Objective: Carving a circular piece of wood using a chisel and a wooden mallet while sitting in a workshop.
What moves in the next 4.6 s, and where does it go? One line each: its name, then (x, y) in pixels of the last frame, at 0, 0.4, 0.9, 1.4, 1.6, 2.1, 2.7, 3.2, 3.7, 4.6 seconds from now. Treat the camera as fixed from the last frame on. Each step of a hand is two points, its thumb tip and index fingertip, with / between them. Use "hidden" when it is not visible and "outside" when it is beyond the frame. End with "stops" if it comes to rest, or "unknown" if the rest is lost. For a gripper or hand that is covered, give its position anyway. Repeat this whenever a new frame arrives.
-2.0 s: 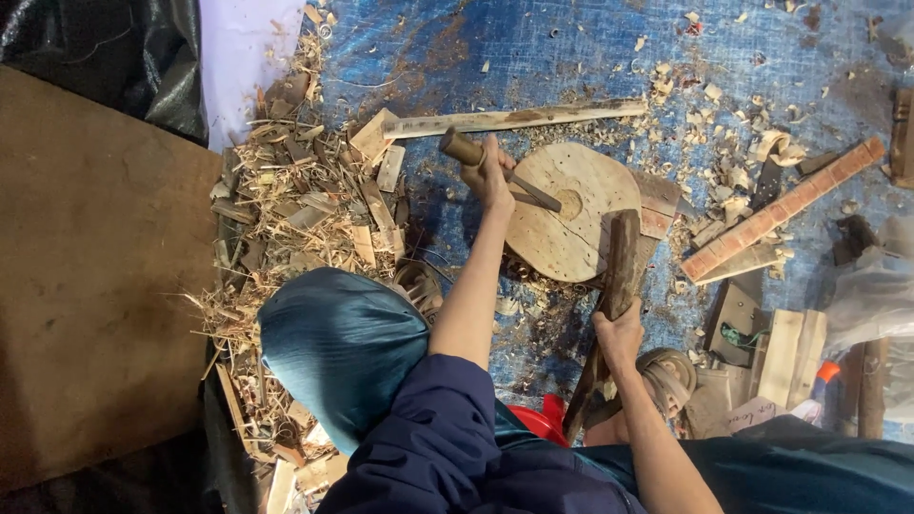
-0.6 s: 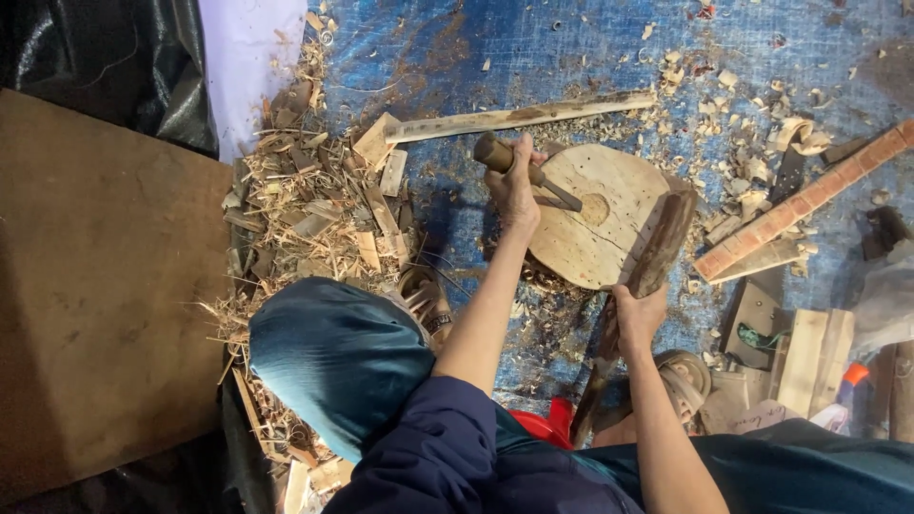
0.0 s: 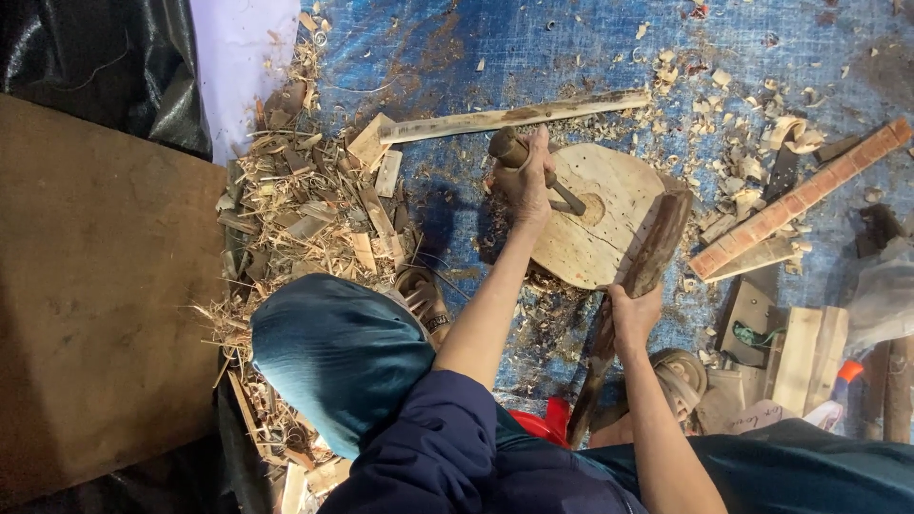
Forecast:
wooden-handled chisel: (533, 170) (542, 166) (560, 161) (581, 167) (588, 168) (594, 182) (514, 190) (507, 199) (524, 170) (515, 169)
wooden club mallet: (650, 263) (649, 260) (666, 96) (619, 151) (650, 117) (626, 179) (666, 257) (664, 252) stops
left hand: (543, 126)/(544, 150) (562, 131)/(558, 145) (587, 148)/(587, 157) (611, 168)/(598, 174) (611, 175)/(601, 174) (615, 179)/(612, 177) (502, 157)/(509, 176) (471, 165)/(479, 183) (520, 155)/(513, 137) (515, 151)/(489, 141)
right hand: (613, 285)/(640, 279) (612, 285)/(640, 278) (657, 198)/(685, 158) (677, 203)/(683, 181) (661, 207)/(691, 179) (647, 248)/(666, 218) (633, 279)/(648, 276) stops

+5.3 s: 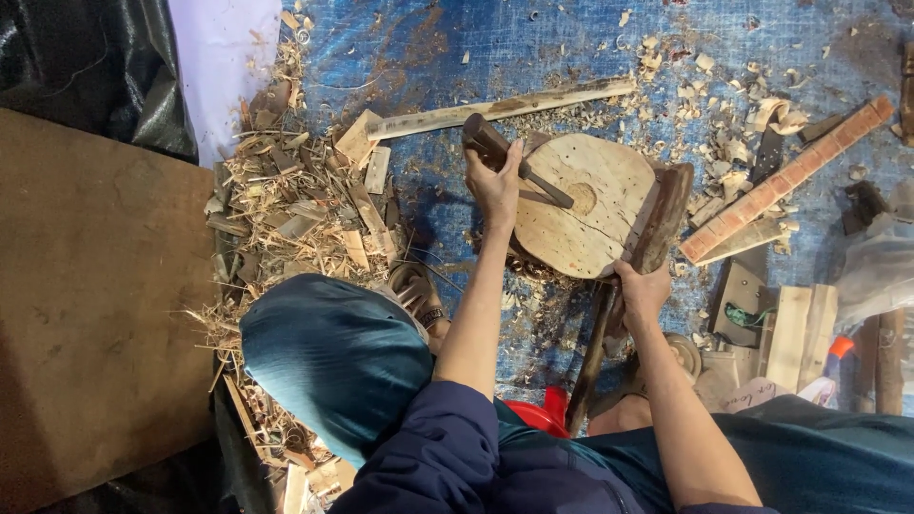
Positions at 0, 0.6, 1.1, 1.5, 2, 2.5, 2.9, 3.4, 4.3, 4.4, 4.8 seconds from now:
wooden-handled chisel: (513, 161) (519, 161) (523, 166) (525, 165) (531, 164) (535, 157) (535, 162) (537, 166) (537, 159) (528, 176) (500, 202)
wooden club mallet: (656, 237) (657, 236) (656, 236) (657, 236) (657, 237) (613, 75) (630, 80) (565, 149) (588, 133) (651, 167) (658, 233)
left hand: (521, 141)/(485, 134) (536, 142)/(499, 134) (541, 141)/(534, 152) (545, 140)/(537, 149) (555, 139)/(546, 147) (563, 147)/(558, 165) (563, 154)/(557, 178) (563, 162)/(558, 183) (555, 156)/(547, 151) (549, 154)/(544, 158) (479, 176)/(485, 190)
right hand: (625, 262)/(641, 261) (621, 262)/(642, 261) (625, 262)/(643, 260) (625, 261)/(641, 260) (624, 262)/(642, 257) (628, 174)/(654, 138) (633, 172)/(654, 136) (630, 188)/(636, 169) (599, 216)/(622, 187) (617, 225)/(644, 197) (624, 269)/(643, 259)

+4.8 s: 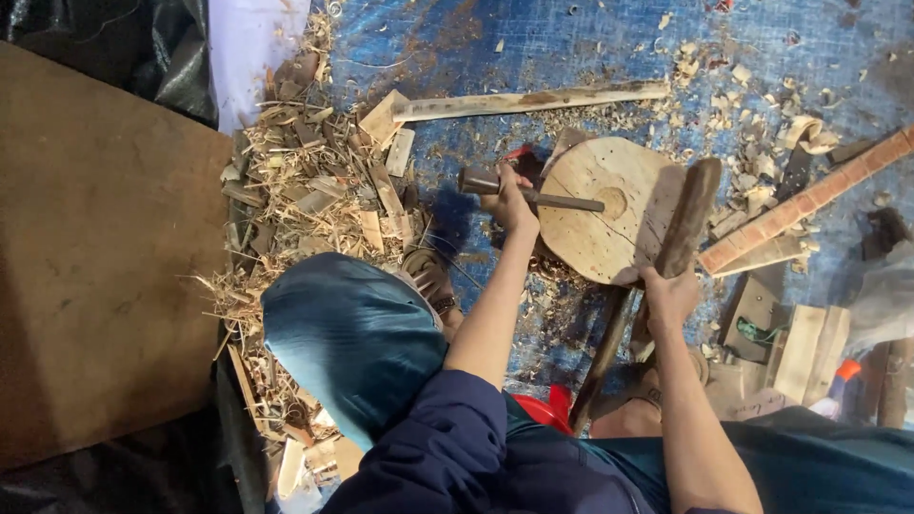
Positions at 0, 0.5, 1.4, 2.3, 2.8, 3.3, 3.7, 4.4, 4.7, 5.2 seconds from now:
wooden-handled chisel: (526, 193) (527, 182) (535, 166) (573, 155) (580, 172) (557, 165) (520, 187) (515, 186) (526, 173) (574, 153)
wooden club mallet: (680, 238) (681, 234) (658, 219) (611, 119) (617, 152) (670, 153) (670, 209) (677, 217) (668, 213) (718, 96)
left hand: (507, 165)/(512, 179) (510, 146)/(512, 165) (545, 140)/(543, 152) (601, 151)/(591, 165) (605, 161)/(600, 160) (587, 141)/(579, 170) (508, 162)/(512, 177) (493, 157)/(494, 176) (520, 144)/(525, 160) (601, 143)/(594, 157)
right hand: (641, 272)/(662, 263) (647, 272)/(663, 267) (628, 257)/(649, 238) (666, 190)/(685, 169) (676, 202)/(692, 190) (647, 216)/(668, 197) (628, 249)/(651, 236) (630, 248)/(648, 238) (629, 252)/(647, 243) (674, 194)/(705, 168)

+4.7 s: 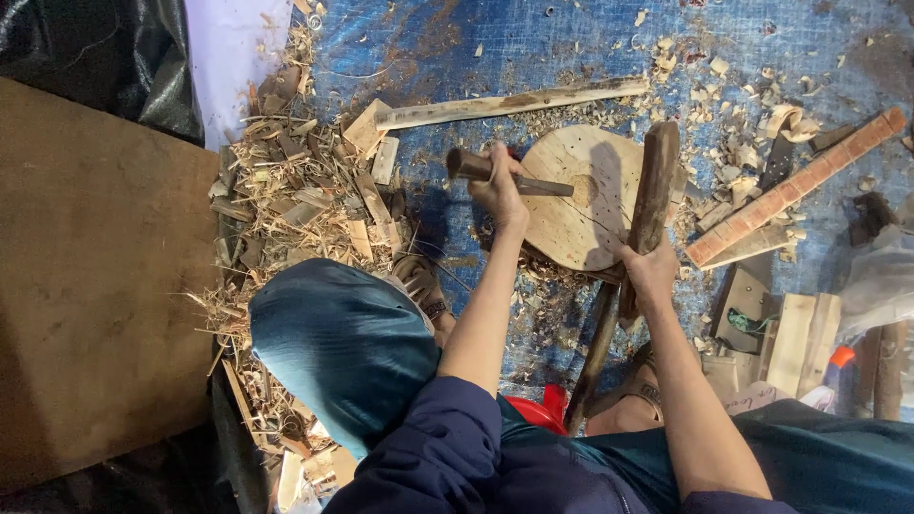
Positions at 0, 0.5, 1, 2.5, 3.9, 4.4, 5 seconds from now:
wooden-handled chisel: (506, 176) (551, 154) (557, 157) (521, 165) (574, 170) (542, 159) (505, 186)
wooden club mallet: (650, 208) (683, 92) (664, 98) (638, 229) (603, 154) (644, 158) (640, 235)
left hand: (498, 147)/(504, 162) (577, 142)/(571, 157) (581, 156)/(575, 153) (534, 141)/(533, 151) (594, 175)/(589, 178) (564, 149)/(561, 156) (496, 157)/(504, 174)
right hand: (614, 249)/(631, 239) (648, 191)/(675, 164) (643, 190)/(673, 165) (606, 255)/(620, 248) (628, 225)/(649, 201) (614, 227)/(641, 207) (603, 265)/(623, 253)

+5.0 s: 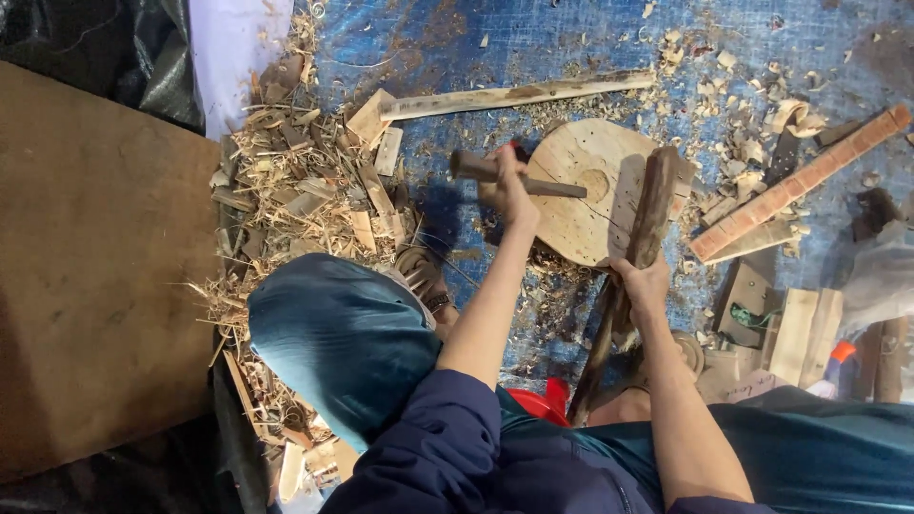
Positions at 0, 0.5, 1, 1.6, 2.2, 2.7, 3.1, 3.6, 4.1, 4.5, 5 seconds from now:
wooden-handled chisel: (514, 177) (650, 241) (657, 243) (654, 233) (653, 215) (655, 214) (649, 210) (647, 206) (637, 243) (561, 165) (643, 208)
wooden club mallet: (647, 228) (655, 236) (709, 257) (710, 255) (777, 298) (767, 297) (708, 250) (732, 250) (629, 279) stops
left hand: (505, 147)/(513, 165) (674, 259)/(682, 242) (679, 267)/(697, 244) (681, 251)/(688, 231) (683, 232)/(682, 211) (673, 220)/(679, 211) (664, 215)/(667, 209) (663, 220)/(664, 217) (657, 244)/(671, 248) (574, 165)/(584, 160) (666, 227)/(672, 208)
right hand: (609, 258)/(629, 247) (618, 260)/(634, 260) (654, 272)/(659, 280) (651, 274)/(660, 282) (699, 285)/(721, 293) (666, 295)/(684, 301) (657, 290)/(681, 293) (657, 285)/(679, 289) (606, 302)/(616, 297) (608, 306)/(628, 298) (606, 302)/(624, 297)

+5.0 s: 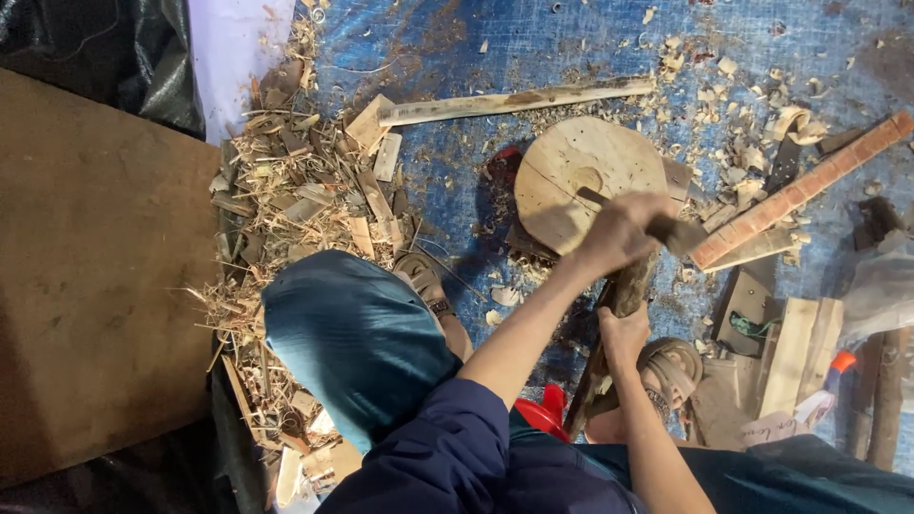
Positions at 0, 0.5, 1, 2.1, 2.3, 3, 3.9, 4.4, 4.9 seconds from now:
wooden-handled chisel: (641, 218) (648, 246) (650, 238) (635, 183) (632, 183) (626, 178) (633, 247) (628, 220) (503, 162)
wooden club mallet: (630, 287) (628, 289) (625, 292) (704, 223) (754, 241) (715, 228) (624, 272) (627, 270) (627, 263)
left hand: (665, 237)/(671, 218) (669, 250)/(688, 249) (676, 251)/(689, 235) (652, 183)/(640, 185) (650, 183)/(640, 181) (642, 175)/(637, 171) (648, 258)/(660, 253) (644, 220)/(641, 224) (495, 125)/(480, 139)
right hand: (605, 311)/(622, 306) (597, 302)/(618, 305) (599, 305)/(619, 302) (653, 292)/(686, 276) (679, 284)/(687, 288) (667, 283)/(681, 288) (608, 300)/(625, 293) stops

